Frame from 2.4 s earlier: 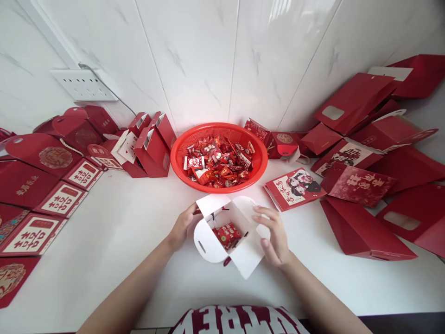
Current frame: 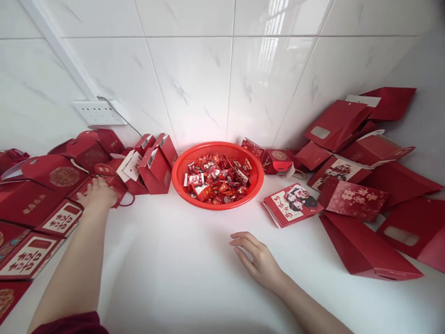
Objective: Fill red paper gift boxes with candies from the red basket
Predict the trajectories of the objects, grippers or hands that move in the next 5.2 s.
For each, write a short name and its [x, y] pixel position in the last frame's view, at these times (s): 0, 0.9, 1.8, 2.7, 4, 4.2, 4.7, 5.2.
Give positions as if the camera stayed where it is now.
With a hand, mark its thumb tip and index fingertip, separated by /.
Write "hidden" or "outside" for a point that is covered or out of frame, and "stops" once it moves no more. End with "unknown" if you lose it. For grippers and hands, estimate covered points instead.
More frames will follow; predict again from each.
tall red gift box with window: [327, 192] [320, 180] [276, 123] [339, 144] [277, 145] stops
red gift box with gold emblem and gold rope: [278, 161] [278, 161] [278, 161] [278, 161] [264, 76] [234, 133] [225, 245] [233, 245]
left hand: [120, 183]/[106, 179] [159, 183]/[157, 158] [209, 195]/[204, 171] [236, 229]/[241, 210] [265, 66]/[248, 39] [217, 114]/[206, 88] [223, 229]/[226, 211] [223, 239]/[224, 217]
right hand: [240, 250]/[230, 247] [325, 189]/[345, 179] [282, 173]/[279, 155] [335, 182]/[359, 162] [281, 168]/[280, 157] [260, 230]/[250, 206] [245, 221]/[243, 227] [242, 233]/[251, 226]

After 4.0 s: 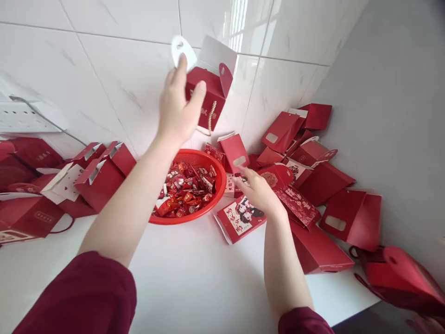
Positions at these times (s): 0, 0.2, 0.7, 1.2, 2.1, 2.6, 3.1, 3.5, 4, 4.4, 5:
red gift box with gold emblem and gold rope: [205, 93] [170, 149] [170, 271] [189, 267] [186, 281] [186, 274] [191, 273] [185, 271] [187, 267] [184, 266] [182, 270]
left hand: [203, 84]/[186, 57] [138, 132]/[130, 104] [175, 253]/[182, 230] [179, 262]/[183, 235] [180, 265]/[184, 270] [171, 287]/[183, 252] [177, 292]/[177, 266] [172, 263]/[182, 242] [194, 295]/[182, 242] [187, 300]/[170, 235] [178, 302]/[172, 236]
right hand: [235, 179]/[237, 167] [216, 246]/[208, 221] [192, 242]/[192, 248] [201, 251]/[211, 242] [199, 251]/[201, 249] [199, 244]/[211, 248] [205, 292]/[195, 251] [197, 302]/[188, 236] [193, 293]/[192, 227] [188, 306]/[196, 227] [185, 208]/[186, 218]

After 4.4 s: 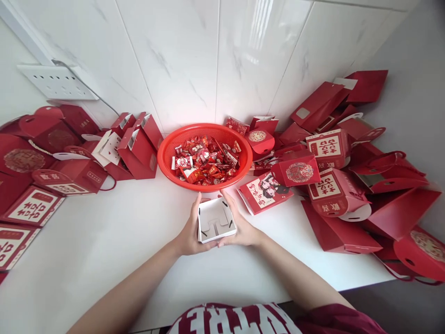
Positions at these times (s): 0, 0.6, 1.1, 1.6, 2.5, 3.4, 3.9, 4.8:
red candy packet with gold lettering: hidden hidden hidden [191, 179] [209, 221] stops
right hand: [220, 250]/[224, 192] [215, 173]/[214, 183] [188, 169]/[180, 164] [196, 189]/[183, 182] [219, 206]/[210, 209] [199, 188]/[178, 182] [198, 188]/[181, 181] [194, 178]/[180, 175]

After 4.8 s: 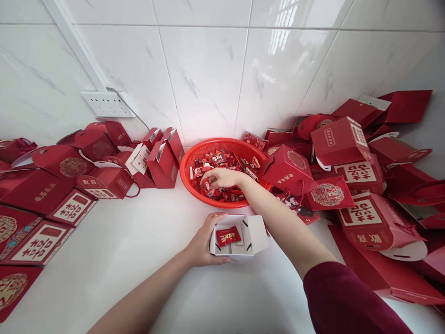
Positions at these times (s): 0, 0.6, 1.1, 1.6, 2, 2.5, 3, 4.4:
small red and white candy: [208, 185] [207, 177] [221, 183] [228, 247] stops
right hand: [215, 189]/[201, 186] [206, 190]/[203, 180] [212, 195]/[218, 190] [244, 227]/[233, 227] [245, 259]/[243, 244] [245, 259]/[242, 256] [250, 256]/[246, 252] [250, 254]/[245, 250]

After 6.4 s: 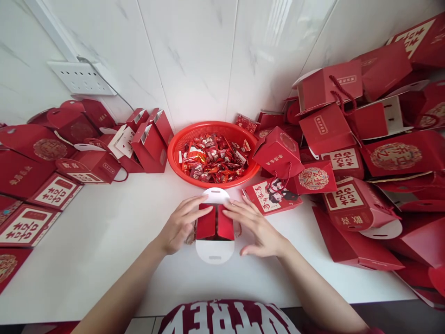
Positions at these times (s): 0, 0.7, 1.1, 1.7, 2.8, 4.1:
red gift box with gold emblem and gold rope: [215, 226] [216, 227] [216, 229] [165, 214] [62, 203] [77, 191]
red gift box with gold stripe and red cord: hidden hidden hidden [257, 124] [240, 143] [223, 214]
left hand: [191, 225]/[210, 209] [201, 225]/[207, 202] [201, 226]/[213, 207] [169, 232]/[173, 208] [81, 199]/[69, 188] [187, 207]/[198, 199]
right hand: [240, 258]/[225, 213] [226, 230]/[227, 204] [225, 236]/[218, 220] [233, 226]/[226, 215] [226, 156]/[229, 128] [247, 197]/[231, 198]

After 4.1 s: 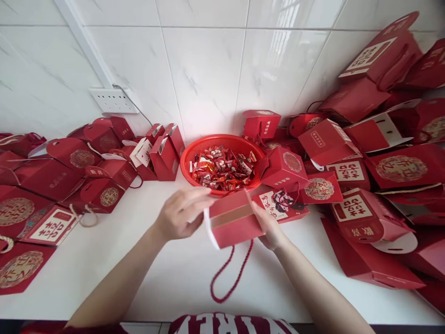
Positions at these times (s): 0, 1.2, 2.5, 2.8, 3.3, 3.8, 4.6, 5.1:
red gift box with gold stripe and red cord: [233, 219] [238, 227] [236, 231] [232, 235] [233, 230] [233, 229] [230, 220] [225, 218]
left hand: [201, 211]/[211, 202] [224, 254]/[236, 234] [232, 258]/[239, 205] [214, 223]/[220, 198] [220, 246]/[218, 210] [229, 258]/[217, 203] [227, 241]/[218, 198] [224, 239]/[215, 197]
right hand: [255, 203]/[240, 204] [245, 219]/[241, 209] [252, 238]/[245, 243] [252, 237]/[246, 243] [242, 241]/[245, 236] [239, 262]/[241, 201] [245, 199]/[237, 194] [220, 173]/[211, 171]

